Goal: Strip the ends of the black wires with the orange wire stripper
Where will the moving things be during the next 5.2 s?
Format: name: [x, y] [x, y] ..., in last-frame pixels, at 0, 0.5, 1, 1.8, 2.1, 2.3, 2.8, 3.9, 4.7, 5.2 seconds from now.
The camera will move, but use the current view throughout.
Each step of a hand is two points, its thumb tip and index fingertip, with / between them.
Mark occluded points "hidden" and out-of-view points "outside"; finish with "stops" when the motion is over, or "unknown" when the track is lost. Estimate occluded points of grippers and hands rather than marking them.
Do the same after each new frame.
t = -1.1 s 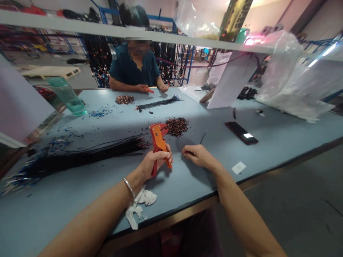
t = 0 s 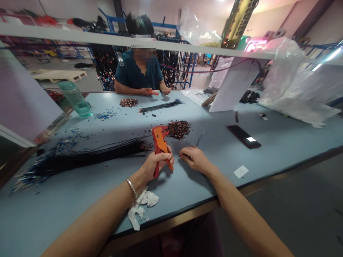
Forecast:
orange wire stripper: [160, 143] [160, 144] [160, 144] [159, 143] [160, 143] [159, 142] [160, 144] [166, 149] stops
single black wire: [197, 144] [200, 143] [202, 145] [201, 152] [204, 150] [205, 150] [189, 141] [191, 143] [184, 149] [190, 143]
left hand: [171, 156]/[171, 151] [170, 156]/[171, 151] [169, 155]/[170, 151] [168, 153]/[169, 150] [168, 154]/[170, 151] [169, 154]/[170, 150] [168, 160]/[172, 152] [173, 162]/[171, 157] [172, 163]/[173, 155] [176, 165]/[175, 159]
right hand: [182, 155]/[180, 157] [184, 152]/[183, 155] [183, 153]/[182, 155] [176, 141]/[175, 142] [177, 140]/[178, 142] [179, 139]/[179, 141] [182, 138]/[182, 140] [184, 141]/[182, 143] [177, 147]/[175, 149] [185, 141]/[182, 142]

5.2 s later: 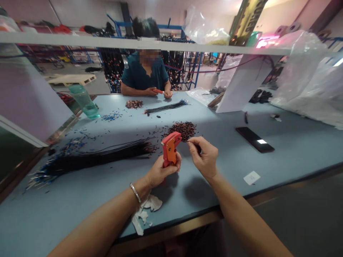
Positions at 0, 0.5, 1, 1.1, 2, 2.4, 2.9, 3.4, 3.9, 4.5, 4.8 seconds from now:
orange wire stripper: [170, 151] [172, 153] [173, 154] [174, 155] [173, 156] [173, 155] [173, 154] [161, 147] stops
single black wire: [196, 146] [197, 146] [197, 146] [197, 147] [195, 146] [195, 146] [191, 143] [198, 140] [187, 151] [186, 157] [186, 157]
left hand: [181, 168]/[180, 162] [176, 175]/[183, 164] [176, 177]/[187, 167] [178, 176]/[187, 168] [180, 173]/[182, 171] [182, 170]/[177, 173] [182, 166]/[174, 172] [174, 156]/[169, 161] [173, 155]/[170, 151] stops
right hand: [191, 144]/[187, 145] [191, 144]/[188, 144] [192, 144]/[188, 145] [192, 144]/[188, 146] [192, 145]/[187, 146] [191, 145]/[188, 146] [191, 145]/[186, 144] [195, 139]/[192, 139] [185, 151]/[183, 153] [182, 154]/[181, 158] [182, 155]/[180, 158]

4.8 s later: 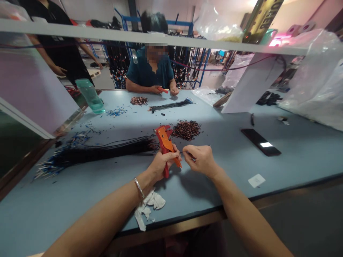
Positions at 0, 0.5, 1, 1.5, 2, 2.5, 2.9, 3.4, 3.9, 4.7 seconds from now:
orange wire stripper: [166, 143] [166, 144] [164, 143] [180, 158] [186, 159] stops
left hand: [179, 154]/[176, 150] [179, 155]/[176, 149] [179, 154]/[175, 149] [181, 164]/[182, 158] [178, 161]/[179, 154] [178, 160]/[180, 154] [178, 160]/[179, 155] [179, 160]/[179, 155] [178, 161]/[179, 155] [176, 161]/[178, 159]
right hand: [186, 153]/[185, 156] [186, 152]/[184, 157] [187, 153]/[185, 156] [189, 144]/[189, 146] [189, 156]/[190, 156] [187, 157]/[189, 157] [189, 158]/[190, 159] [189, 158]/[190, 159] [189, 159]/[187, 158] [189, 161]/[189, 161]

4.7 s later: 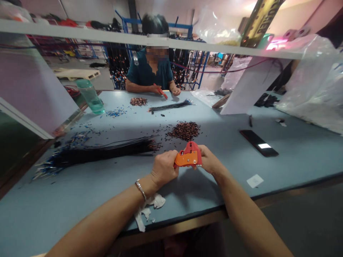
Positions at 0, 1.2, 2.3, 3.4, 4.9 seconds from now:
orange wire stripper: [184, 158] [161, 140] [164, 142] [171, 148] [168, 143]
single black wire: hidden [193, 149] [196, 146] [189, 156] [202, 139]
left hand: [176, 162]/[178, 160] [173, 150]/[172, 141] [168, 156]/[180, 142] [170, 165]/[186, 154] [173, 156]/[182, 145]
right hand: [188, 161]/[189, 161] [187, 149]/[187, 153] [191, 145]/[189, 147] [179, 158]/[183, 159] [200, 139]/[196, 135]

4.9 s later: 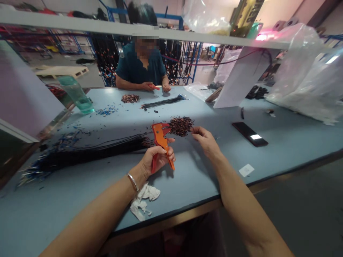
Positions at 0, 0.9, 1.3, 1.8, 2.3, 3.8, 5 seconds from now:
orange wire stripper: [161, 140] [173, 149] [176, 147] [170, 142] [168, 140] [173, 145] [173, 144]
left hand: [166, 152]/[175, 141] [173, 156]/[186, 157] [172, 153]/[187, 155] [173, 159]/[180, 151] [175, 158]/[177, 147] [179, 166]/[183, 156] [177, 165]/[183, 155]
right hand: [193, 134]/[190, 130] [184, 137]/[182, 137] [188, 135]/[186, 136] [193, 129]/[190, 130] [188, 136]/[186, 135] [193, 134]/[190, 135] [194, 134]/[193, 136]

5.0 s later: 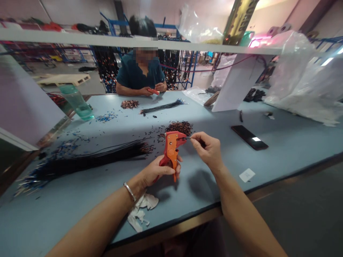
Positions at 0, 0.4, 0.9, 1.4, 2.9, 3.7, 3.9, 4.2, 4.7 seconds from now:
single black wire: [199, 141] [199, 142] [198, 142] [197, 142] [196, 144] [197, 143] [196, 143] [194, 144] [193, 144]
left hand: [176, 172]/[182, 161] [176, 172]/[181, 161] [176, 173]/[182, 162] [176, 172]/[181, 162] [179, 172]/[178, 169] [180, 171]/[177, 169] [181, 171]/[175, 171] [182, 170]/[176, 171] [179, 165]/[172, 167]

